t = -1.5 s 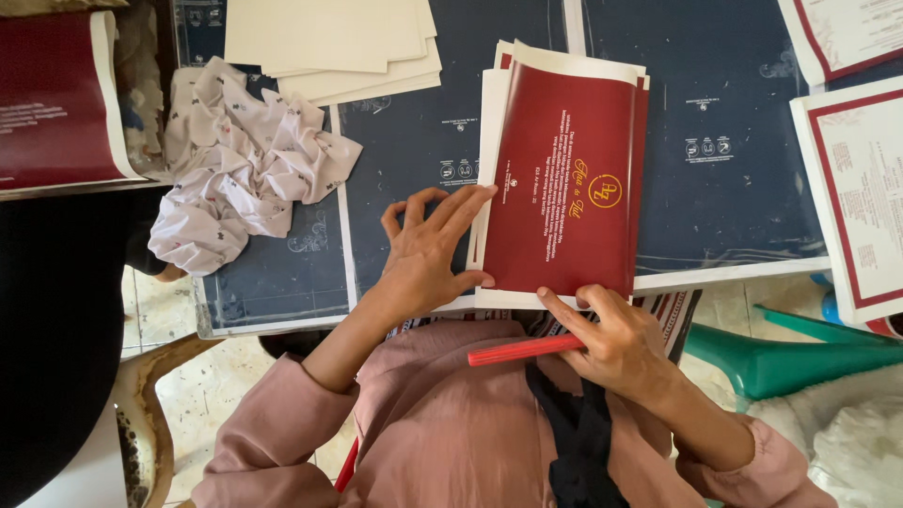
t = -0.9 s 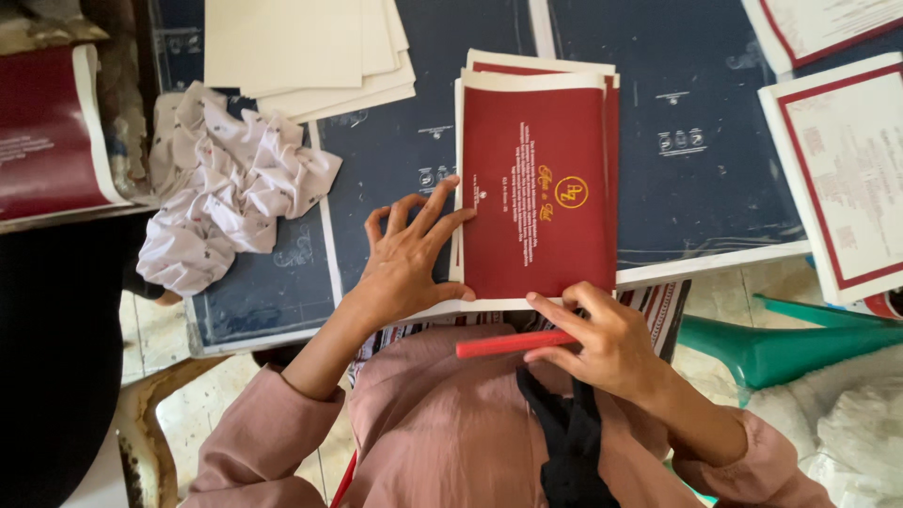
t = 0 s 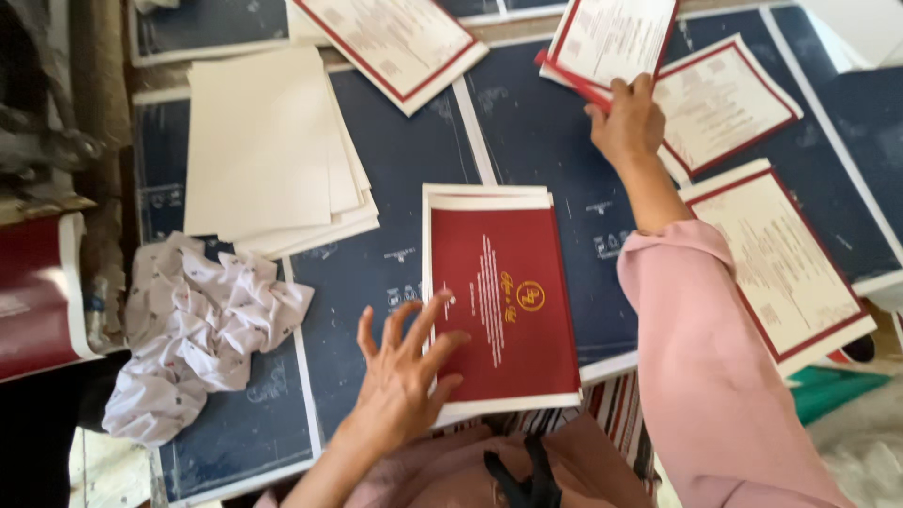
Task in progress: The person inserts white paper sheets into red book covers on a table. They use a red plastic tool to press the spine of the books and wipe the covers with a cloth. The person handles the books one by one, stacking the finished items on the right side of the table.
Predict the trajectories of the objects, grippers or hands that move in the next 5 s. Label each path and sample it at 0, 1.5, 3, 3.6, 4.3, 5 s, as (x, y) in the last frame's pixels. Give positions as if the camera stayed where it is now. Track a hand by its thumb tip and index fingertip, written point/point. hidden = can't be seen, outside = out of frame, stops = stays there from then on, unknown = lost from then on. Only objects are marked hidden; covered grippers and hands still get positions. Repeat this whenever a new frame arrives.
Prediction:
red plastic tool: (576, 80) (553, 38) (816, 348) (656, 339) (540, 344) (606, 441)
red and white printed cover: (614, 34) (623, 30) (575, 344) (575, 344) (575, 344) (551, 332)
white paper sheet: (258, 144) (258, 144) (251, 132) (508, 262) (494, 300) (488, 305)
left hand: (450, 379)/(461, 344) (407, 319)/(409, 312) (239, 194)/(159, 131) (442, 370)/(401, 312) (454, 381)/(439, 334) (443, 370)/(440, 316)
right hand: (593, 111)/(613, 90) (571, 76)/(577, 74) (770, 365)/(760, 383) (582, 362)/(594, 338) (567, 358)/(576, 335) (585, 461)/(597, 460)

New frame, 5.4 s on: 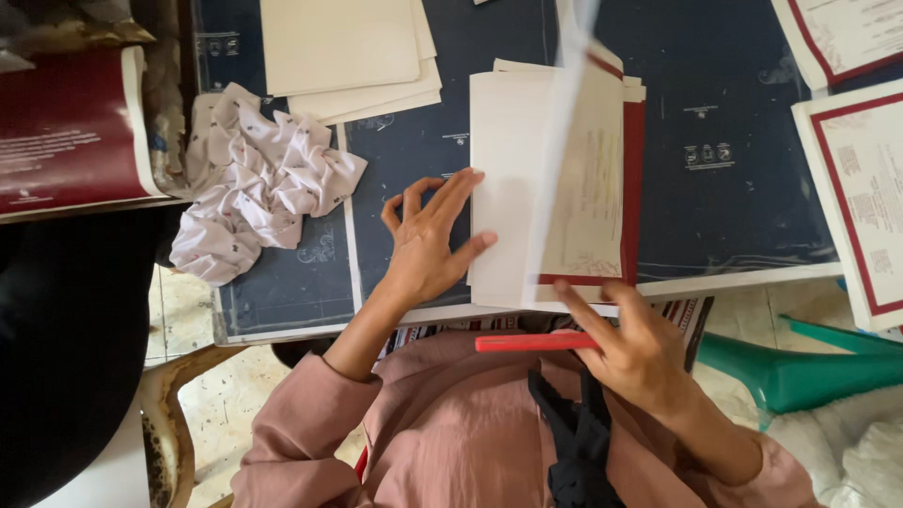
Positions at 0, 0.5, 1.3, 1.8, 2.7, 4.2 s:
red plastic tool: (536, 341) (524, 329) (609, 106) outside (698, 245) (858, 67)
red and white printed cover: (581, 183) (523, 172) (574, 153) (606, 114) (606, 114) hidden
red and white printed cover: (847, 35) (847, 35) (847, 35) outside (494, 207) (631, 207)
white paper sheet: (339, 44) (339, 44) (339, 44) (339, 44) (339, 44) outside
left hand: (492, 236)/(480, 179) (485, 262)/(467, 163) (485, 267)/(481, 184) (472, 267)/(516, 237) (554, 283)/(558, 262) (369, 47)/(313, 6)
right hand: (583, 323)/(574, 302) (544, 338)/(535, 293) (651, 125)/(636, 104) outside (665, 288)/(668, 270) (811, 122)/(826, 117)

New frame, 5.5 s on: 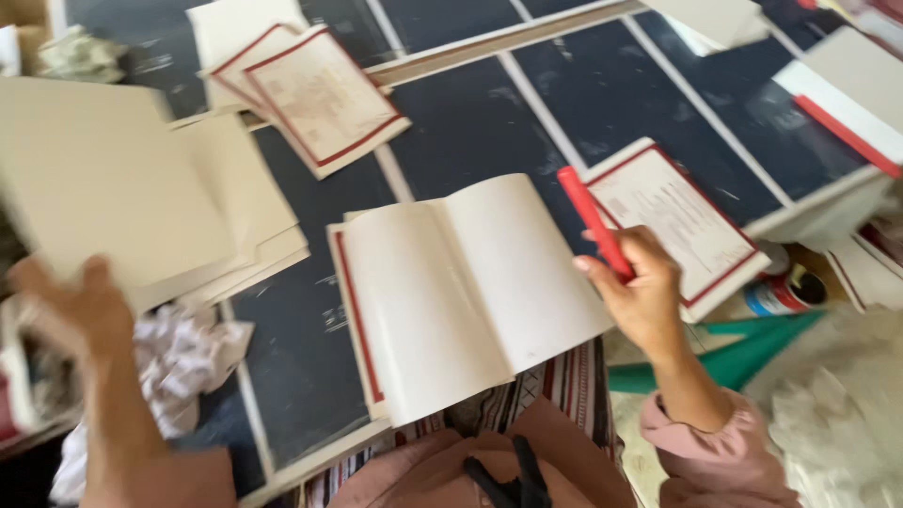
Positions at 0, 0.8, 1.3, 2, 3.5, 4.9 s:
red plastic tool: (595, 223) (646, 284) (522, 317) (515, 320) (468, 369) (372, 291)
red and white printed cover: (473, 294) (406, 305) (512, 252) (487, 266) (400, 300) (391, 266)
red and white printed cover: (325, 100) (325, 100) hidden hidden hidden (211, 269)
white paper sheet: (106, 183) (517, 197) (415, 286) (409, 302) hidden hidden
left hand: (100, 266)/(64, 259) (372, 348)/(372, 337) (401, 386)/(361, 356) (409, 376)/(371, 301) (383, 387)/(354, 301) (331, 347)/(325, 343)
right hand: (581, 261)/(590, 237) (578, 309)/(584, 292) (504, 344)/(509, 316) (501, 344)/(509, 318) (504, 369)/(479, 355) (369, 322)/(363, 315)

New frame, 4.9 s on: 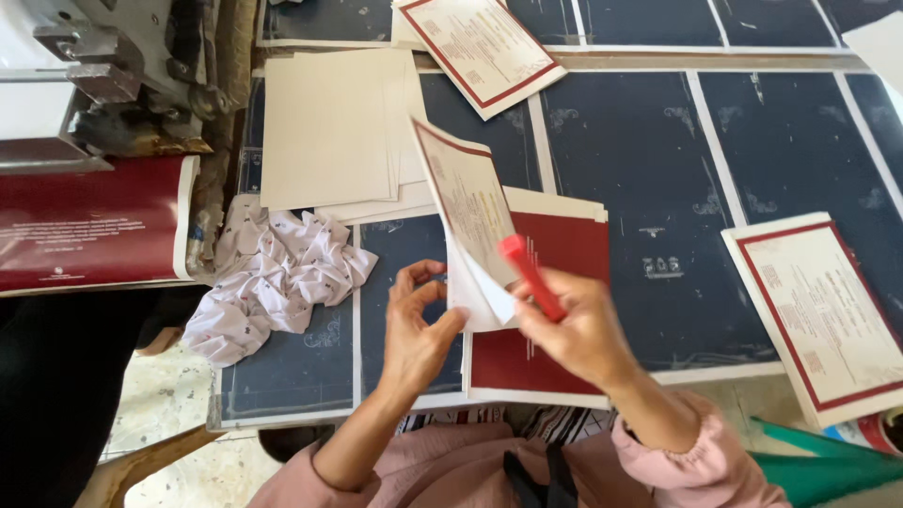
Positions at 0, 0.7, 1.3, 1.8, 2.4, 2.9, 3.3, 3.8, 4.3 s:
red plastic tool: (532, 278) (801, 382) (803, 367) (642, 330) (595, 330) (562, 322) (564, 384) (600, 481) (515, 443)
red and white printed cover: (467, 214) (638, 299) (638, 299) (638, 299) (638, 299) (638, 299) (664, 292) (631, 307) (528, 284)
white paper sheet: (326, 131) (326, 131) (339, 120) (564, 236) (532, 284) (535, 288) (541, 293) (531, 298) (470, 289)
left hand: (464, 313)/(457, 307) (379, 214)/(332, 182) (310, 171)/(249, 108) (466, 298)/(442, 260) (468, 351)/(470, 303) (468, 348)/(470, 302) (470, 349)/(473, 303) (476, 349)/(477, 297) (483, 353)/(450, 266)
right hand: (518, 307)/(514, 297) (774, 396)/(764, 405) (767, 373)/(772, 381) (611, 348)/(621, 317) (580, 355)/(607, 330) (574, 355)/(599, 325) (582, 389)/(601, 372) (585, 447)/(609, 415) (540, 431)/(519, 392)

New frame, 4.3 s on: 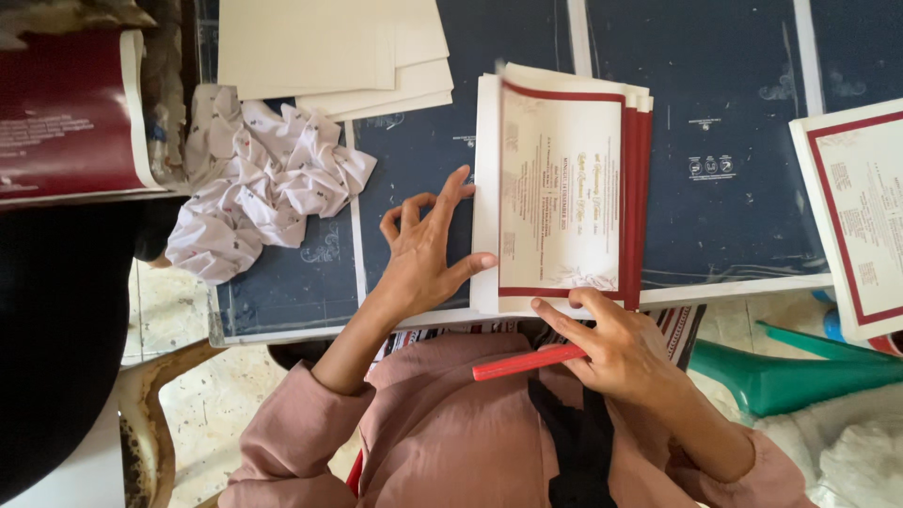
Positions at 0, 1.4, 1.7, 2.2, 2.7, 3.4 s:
red plastic tool: (529, 361) outside outside (658, 271) (757, 297) (729, 387)
red and white printed cover: (562, 190) (558, 174) (539, 182) (615, 242) stops
red and white printed cover: outside outside outside (508, 139) (523, 146) outside
left hand: (497, 271)/(460, 172) (496, 285)/(485, 206) (490, 269)/(486, 202) (542, 265)/(548, 246) (505, 201)/(513, 199) (625, 290)/(628, 296)
right hand: (556, 350)/(536, 311) outside outside (640, 281)/(635, 269) (689, 308)/(685, 292) (629, 312)/(647, 282)

